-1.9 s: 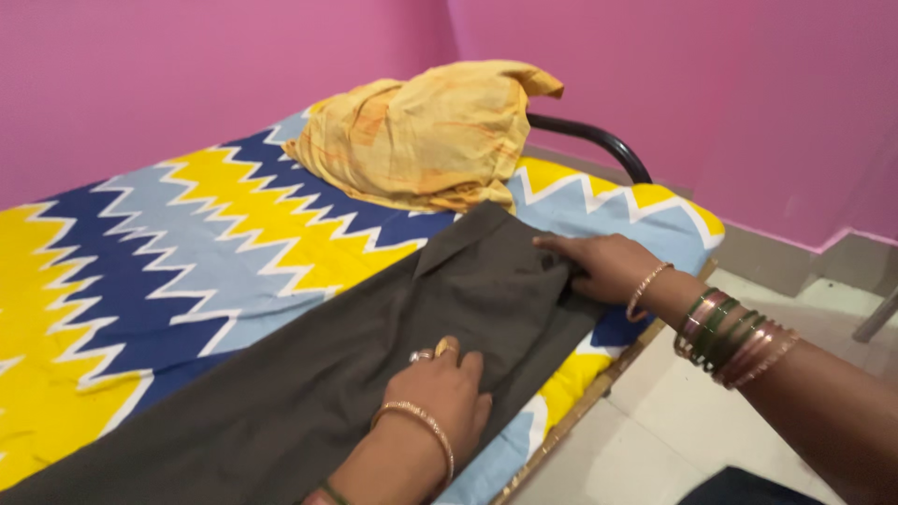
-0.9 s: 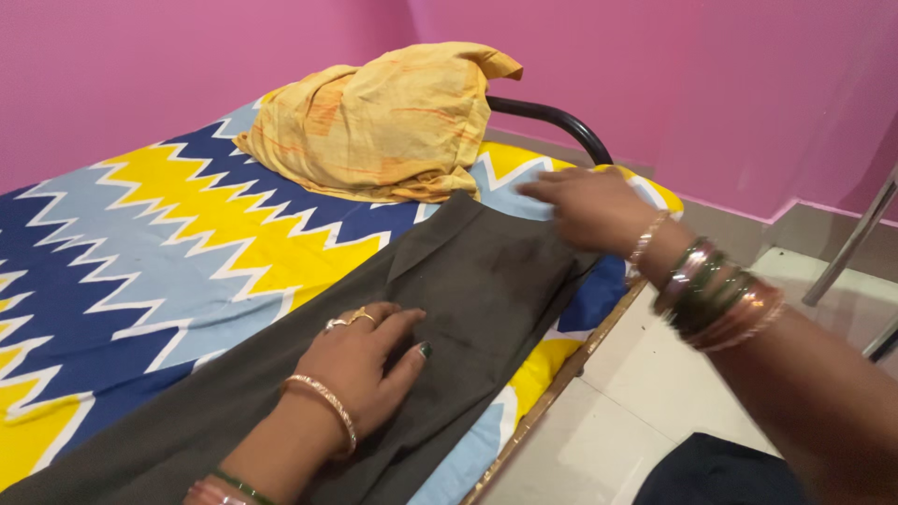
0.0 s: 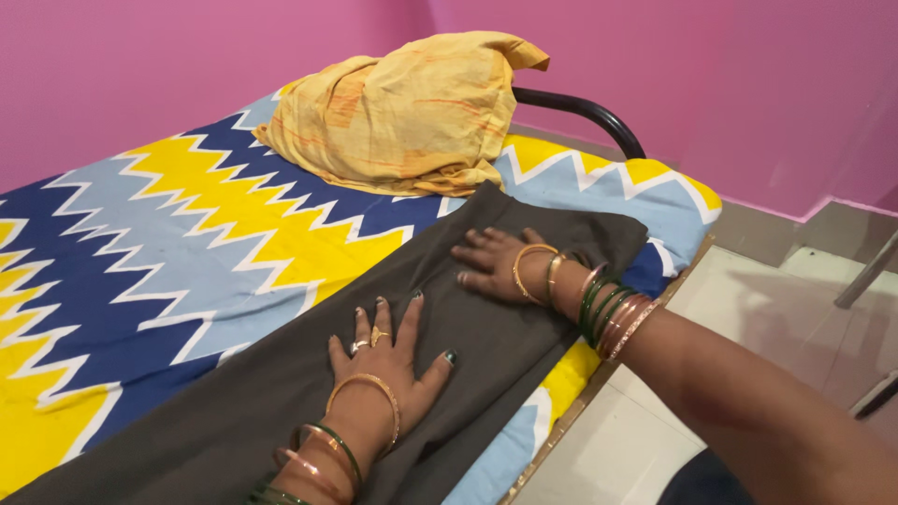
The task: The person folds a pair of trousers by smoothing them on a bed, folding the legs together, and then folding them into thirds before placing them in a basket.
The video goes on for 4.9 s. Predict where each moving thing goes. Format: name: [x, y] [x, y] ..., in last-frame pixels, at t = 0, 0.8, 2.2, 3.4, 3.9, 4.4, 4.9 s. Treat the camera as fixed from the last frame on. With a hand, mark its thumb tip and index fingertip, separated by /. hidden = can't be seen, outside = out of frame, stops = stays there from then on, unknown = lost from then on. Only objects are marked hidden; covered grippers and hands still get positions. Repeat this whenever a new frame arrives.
dark gray trousers: [358, 372] [339, 379] [265, 462] [264, 436] [272, 430] [295, 408] [335, 382]
left hand: [448, 361]/[415, 292] [429, 342]/[406, 293] [300, 320]/[274, 280] [396, 365]/[375, 309] [380, 352]/[375, 301] [419, 328]/[418, 289] [398, 312]/[394, 276]
right hand: [464, 283]/[457, 251] [556, 220]/[558, 196] [401, 493]/[338, 477] [397, 411]/[385, 342] [416, 443]/[387, 407] [415, 462]/[379, 425] [418, 469]/[378, 435]

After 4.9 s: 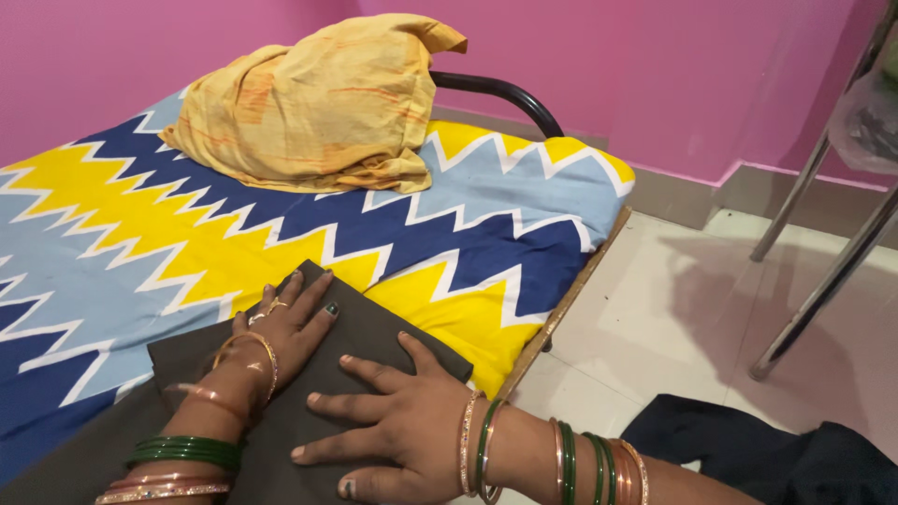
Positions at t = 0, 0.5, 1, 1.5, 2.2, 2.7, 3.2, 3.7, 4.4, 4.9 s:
dark gray trousers: [260, 407] [245, 424] [239, 448] [207, 457] outside outside outside outside outside outside
left hand: [334, 316]/[329, 277] [302, 355]/[300, 308] [306, 352]/[294, 309] [224, 467]/[242, 391] outside/[31, 403] outside outside outside/[64, 470] outside/[73, 472] [129, 454]/[112, 396]
right hand: [352, 495]/[305, 464] outside/[282, 484] outside [391, 314]/[399, 272] outside outside outside outside outside [186, 496]/[217, 452]

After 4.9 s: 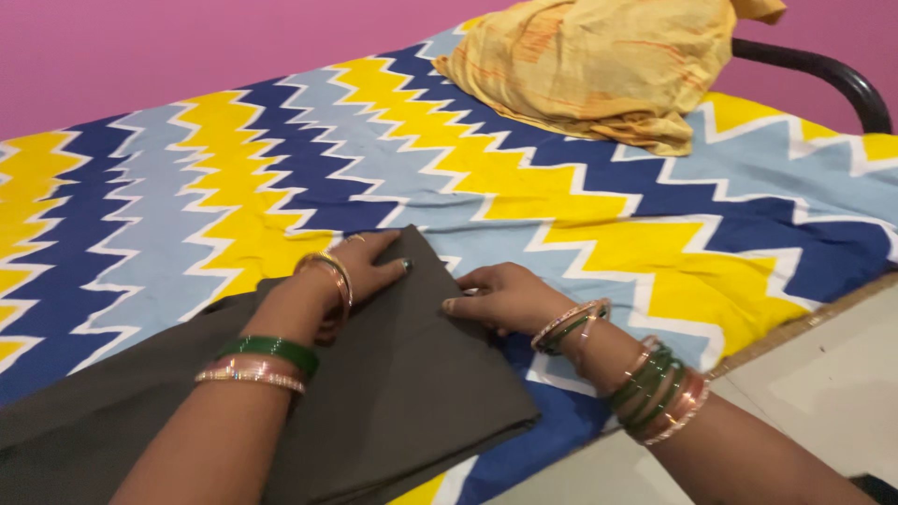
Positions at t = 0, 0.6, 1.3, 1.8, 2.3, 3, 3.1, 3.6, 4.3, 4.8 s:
dark gray trousers: [302, 386] [323, 366] [364, 292] [454, 275] [466, 255] [348, 280] [341, 277] [336, 298] [300, 324] [270, 354]
left hand: [407, 269]/[396, 230] [400, 248]/[379, 220] [421, 142]/[401, 104] [499, 135]/[482, 110] [490, 111]/[486, 84] [290, 146]/[290, 127] [282, 174]/[283, 158] [273, 221]/[287, 209] [252, 258]/[267, 233] [357, 250]/[368, 207]
right hand: [448, 308]/[454, 295] [453, 347]/[460, 285] [507, 287]/[530, 239] [595, 256]/[621, 204] [637, 220]/[701, 133] [385, 299]/[352, 193] [352, 332]/[299, 263] [318, 408]/[306, 400] [283, 438]/[245, 398] [340, 458]/[283, 405]

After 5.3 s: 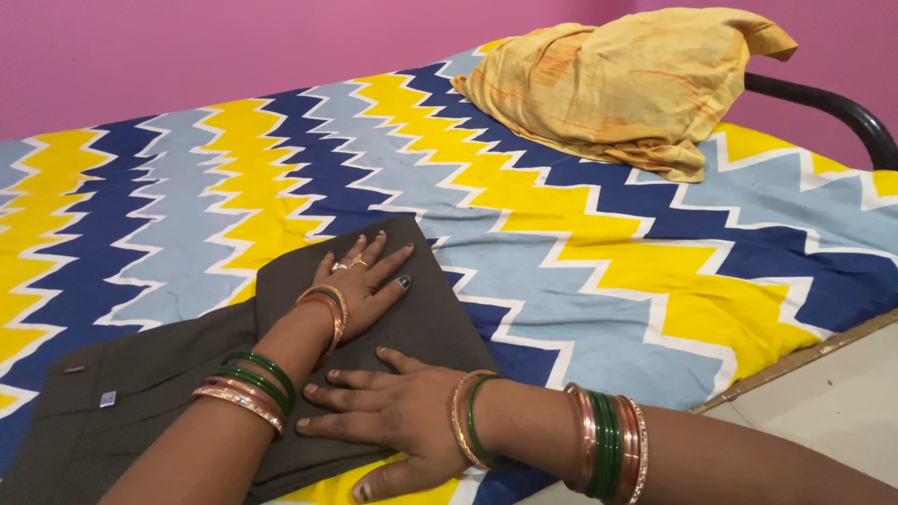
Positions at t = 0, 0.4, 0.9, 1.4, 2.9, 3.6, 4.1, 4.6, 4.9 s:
dark gray trousers: [274, 372] [275, 357] [266, 365] [259, 366] [276, 351] [271, 351] [275, 351] [266, 353] [259, 362]
left hand: [401, 286]/[409, 250] [369, 276]/[361, 240] [309, 313]/[290, 270] [317, 346]/[285, 295] [265, 267]/[271, 247] [270, 273]/[263, 245] [341, 288]/[320, 248] [344, 302]/[320, 256] [341, 310]/[314, 263]
right hand: [365, 497]/[302, 427] [361, 423]/[328, 378] [386, 319]/[397, 255] [424, 335]/[431, 271] [299, 437]/[243, 397] [309, 456]/[260, 417] [365, 311]/[346, 267] [359, 288]/[354, 245] [378, 308]/[365, 262]

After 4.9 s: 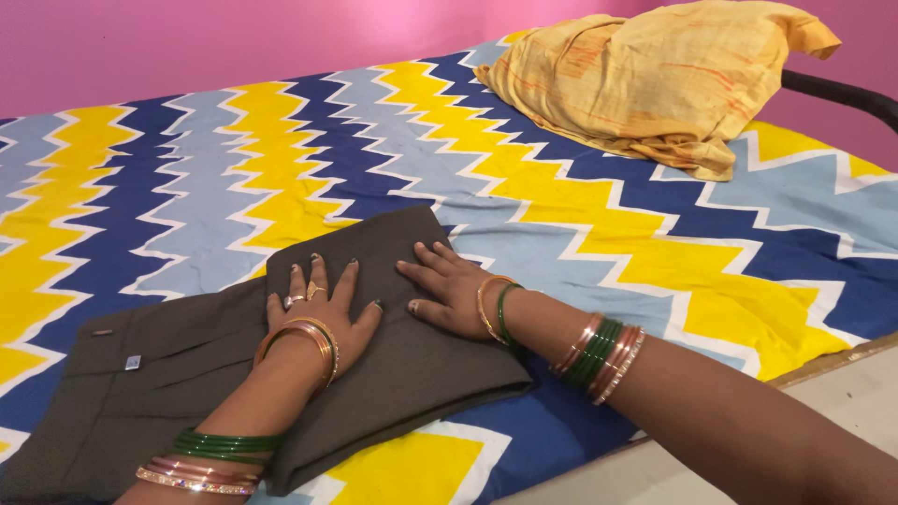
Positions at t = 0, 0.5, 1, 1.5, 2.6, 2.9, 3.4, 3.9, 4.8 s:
dark gray trousers: [295, 358] [280, 372] [318, 350] [228, 387] [187, 381] [184, 392] [198, 416] [202, 423] [164, 408]
left hand: [376, 309]/[350, 261] [290, 290]/[298, 263] [214, 283]/[258, 286] [58, 248]/[197, 281] [100, 329]/[84, 282] [145, 272]/[125, 236] [190, 342]/[161, 293] [180, 339]/[158, 288] [112, 317]/[55, 320]
right hand: [413, 309]/[401, 262] [431, 301]/[452, 290] [363, 252]/[371, 213] [104, 290]/[157, 193] [115, 444]/[112, 383] [147, 375]/[156, 324] [196, 315]/[202, 275] [211, 337]/[228, 278] [162, 372]/[185, 313]

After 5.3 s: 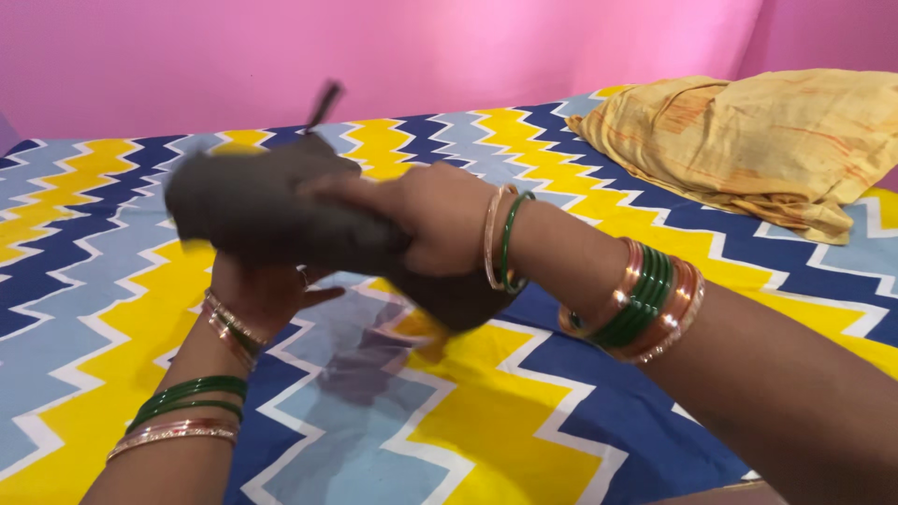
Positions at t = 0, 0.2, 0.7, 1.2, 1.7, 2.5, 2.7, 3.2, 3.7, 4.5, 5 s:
dark gray trousers: [330, 231] [385, 305] [386, 345] [381, 354] [388, 356] [381, 365] [377, 374] [385, 379] [395, 377] [422, 338] [556, 230]
left hand: [240, 201]/[319, 192] [282, 256]/[338, 257] [261, 262]/[311, 282] [307, 309]/[272, 269] [321, 303]/[285, 268] [322, 315]/[277, 291] [343, 353]/[314, 300] [333, 363]/[260, 317] [322, 366]/[231, 332] [345, 338]/[275, 307] [477, 207]/[452, 207]
right hand: [396, 256]/[316, 193] [418, 333]/[359, 341] [362, 360]/[343, 309] [366, 349]/[348, 308] [373, 351]/[353, 309] [371, 343]/[369, 306] [386, 337]/[391, 297] [434, 338]/[489, 284] [472, 333]/[502, 339] [533, 306]/[507, 269] [672, 197]/[638, 197]

